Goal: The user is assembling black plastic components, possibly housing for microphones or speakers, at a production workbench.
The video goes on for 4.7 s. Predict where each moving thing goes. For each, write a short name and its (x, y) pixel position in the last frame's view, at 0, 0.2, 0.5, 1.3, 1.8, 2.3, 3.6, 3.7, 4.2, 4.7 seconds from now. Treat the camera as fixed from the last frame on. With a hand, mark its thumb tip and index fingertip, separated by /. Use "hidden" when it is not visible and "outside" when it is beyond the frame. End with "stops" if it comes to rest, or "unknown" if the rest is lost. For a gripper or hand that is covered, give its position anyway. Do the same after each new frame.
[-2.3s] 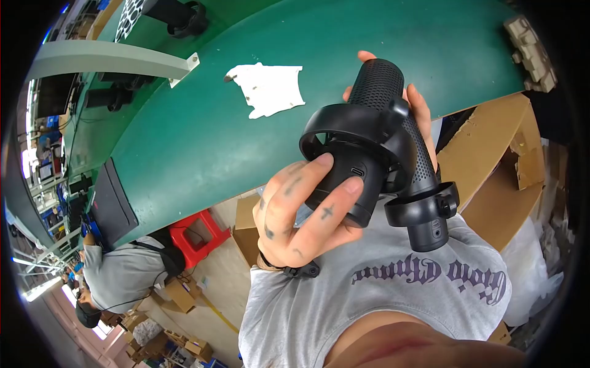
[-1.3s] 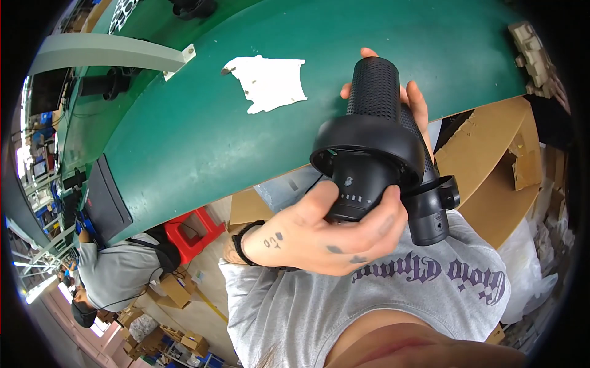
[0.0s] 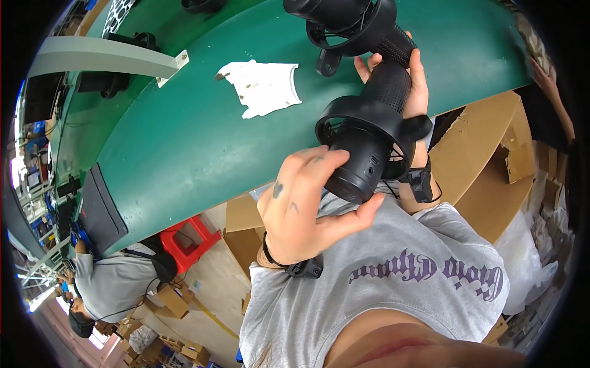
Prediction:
black microphone with shock mount ring: (355, 20) (357, 21) (358, 20) (349, 37) (411, 26) outside (498, 6) (498, 6) hidden hidden
black microphone with shock mount ring: (371, 129) (370, 127) (373, 125) (376, 145) (405, 106) (479, 42) (492, 59) (492, 59) hidden hidden
black microphone with shock mount ring: (203, 4) (203, 4) (203, 4) (203, 4) (203, 4) (203, 4) (203, 4) outside (188, 16) (360, 137)
black microphone with shock mount ring: (129, 44) (129, 44) (129, 44) (129, 44) (129, 44) (129, 44) (129, 44) (129, 44) (100, 41) (281, 74)
left hand: (369, 191)/(338, 151) (354, 183)/(347, 159) (349, 194)/(369, 179) (369, 206)/(381, 211) (341, 195)/(348, 201) (308, 169)/(311, 170) (245, 155)/(237, 140) (248, 156)/(241, 144) (245, 154)/(243, 145) (262, 155)/(202, 120)
right hand: (420, 52)/(400, 32) (420, 52)/(401, 32) (421, 54)/(406, 33) (406, 58)/(388, 37) (487, 60)/(479, 28) outside outside outside (170, 4)/outside (364, 36)/outside

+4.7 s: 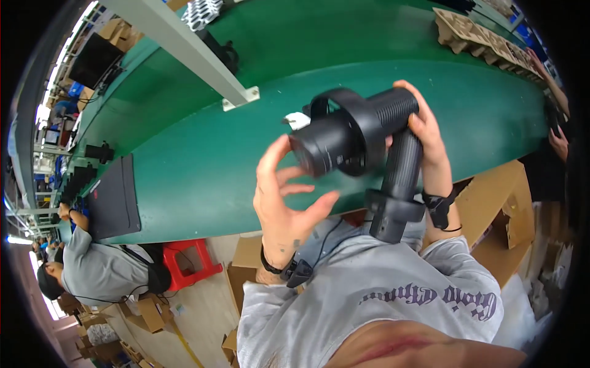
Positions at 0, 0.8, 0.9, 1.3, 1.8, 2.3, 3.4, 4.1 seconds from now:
black microphone with shock mount ring: (398, 186) (419, 222) (419, 222) (423, 227) (425, 231) (429, 226) (400, 183) (406, 183)
black microphone with shock mount ring: (355, 131) (396, 174) (396, 174) (397, 176) (396, 181) (396, 194) (411, 87) (415, 89)
left hand: (326, 187)/(288, 145) (378, 230)/(392, 199) (378, 231)/(395, 202) (383, 229)/(409, 231) (386, 240)/(402, 242) (395, 258)/(386, 265) (397, 224)/(381, 188) (394, 226)/(404, 229)
right hand: (411, 115)/(395, 81) (436, 146)/(403, 113) (437, 146)/(404, 113) (437, 146)/(405, 113) (437, 148)/(405, 117) (437, 157)/(398, 125) (442, 129)/(435, 114) (446, 128)/(439, 113)

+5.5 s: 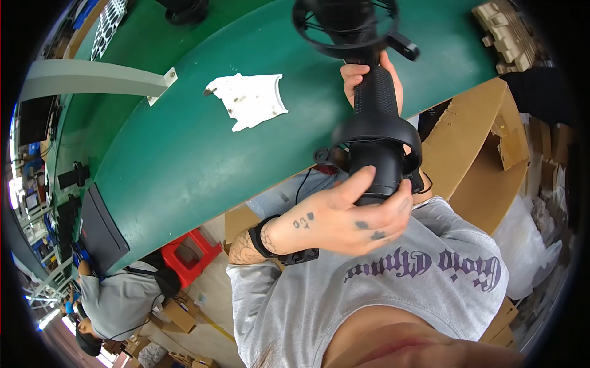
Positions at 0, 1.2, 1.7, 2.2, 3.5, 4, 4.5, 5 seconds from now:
black microphone with shock mount ring: (376, 138) (454, 32) stops
black microphone with shock mount ring: (348, 20) outside stops
black microphone with shock mount ring: (184, 8) (184, 8) (184, 8) outside (327, 119) (331, 116) (342, 123) (351, 112)
left hand: (386, 212)/(386, 213) (260, 166)/(266, 141) (240, 159)/(235, 139) (235, 158)/(224, 145) (332, 185)/(345, 179) (352, 191)/(365, 197) (366, 196)/(374, 198) (344, 224)/(338, 201)
right hand: (385, 50)/(367, 48) outside outside outside (347, 49)/(308, 37) (350, 49)/(303, 43) (359, 63)/(293, 50) (397, 46)/(319, 16)

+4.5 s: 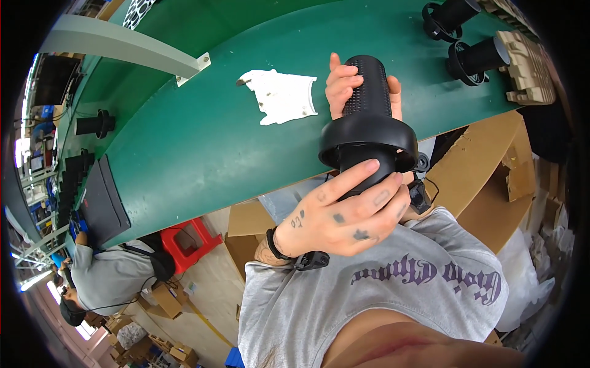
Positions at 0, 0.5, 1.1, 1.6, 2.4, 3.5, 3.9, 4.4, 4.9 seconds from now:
black microphone with shock mount ring: (367, 132) (379, 122) (360, 127) (367, 126) (376, 115) (390, 115) (373, 121) (374, 116) (379, 121)
left hand: (383, 202)/(391, 205) (360, 226)/(360, 202) (366, 201)/(342, 164) (372, 200)/(347, 160) (384, 180)/(353, 139) (371, 204)/(341, 149) (371, 195)/(353, 164) (370, 193)/(359, 168) (375, 195)/(353, 162)
right hand: (392, 78)/(332, 56) (430, 67)/(364, 28) (375, 103)/(317, 44) (402, 78)/(335, 39) (414, 61)/(378, 40) (474, 89)/outside (417, 93)/(335, 27) (404, 91)/(346, 27) (422, 88)/(349, 36)

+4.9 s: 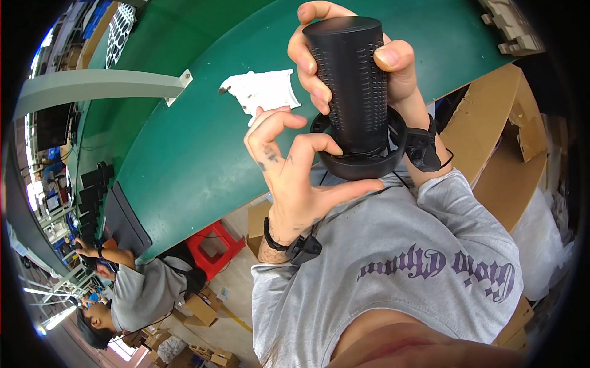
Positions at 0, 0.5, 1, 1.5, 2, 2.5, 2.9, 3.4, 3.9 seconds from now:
black microphone with shock mount ring: (353, 101) (352, 91) (354, 90) (353, 95) (350, 100) (347, 95) (408, 24) (418, 7) (418, 7)
black microphone with shock mount ring: (96, 171) (96, 171) (96, 171) (96, 171) (96, 171) (96, 171) (96, 171) (96, 171) (111, 132)
left hand: (368, 177)/(335, 148) (362, 167)/(310, 132) (382, 154)/(337, 113) (357, 167)/(384, 147) (379, 163)/(399, 167) (381, 158)/(393, 168) (250, 142)/(247, 116) (181, 157)/(182, 146) (118, 142)/(123, 134)
right hand: (381, 54)/(293, 24) (359, 20)/(315, 28) (367, 21)/(327, 24) (367, 25)/(331, 14) (358, 27)/(319, 20) (345, 26)/(301, 33) (417, 2)/outside (444, 8)/(483, 16) (418, 45)/(420, 25)

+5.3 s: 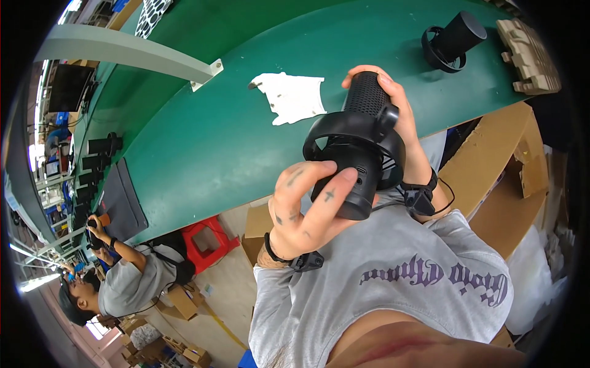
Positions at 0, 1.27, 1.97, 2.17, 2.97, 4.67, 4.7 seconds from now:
black microphone with shock mount ring: (356, 143) (379, 150) (386, 143) (348, 93) (387, 18) stops
black microphone with shock mount ring: (105, 144) (105, 144) (105, 144) (105, 144) (105, 144) (356, 150) (356, 150)
left hand: (371, 191)/(350, 175) (389, 212)/(398, 217) (391, 201)/(399, 206) (340, 151)/(341, 131) (209, 121)/(208, 107) (362, 195)/(330, 170) (362, 195)/(332, 172)
right hand: (382, 74)/(352, 73) (390, 88)/(384, 81) (403, 74)/(385, 60) (401, 69)/(372, 39) (411, 36)/(439, 19) (381, 78)/(360, 83) (381, 77)/(359, 82)

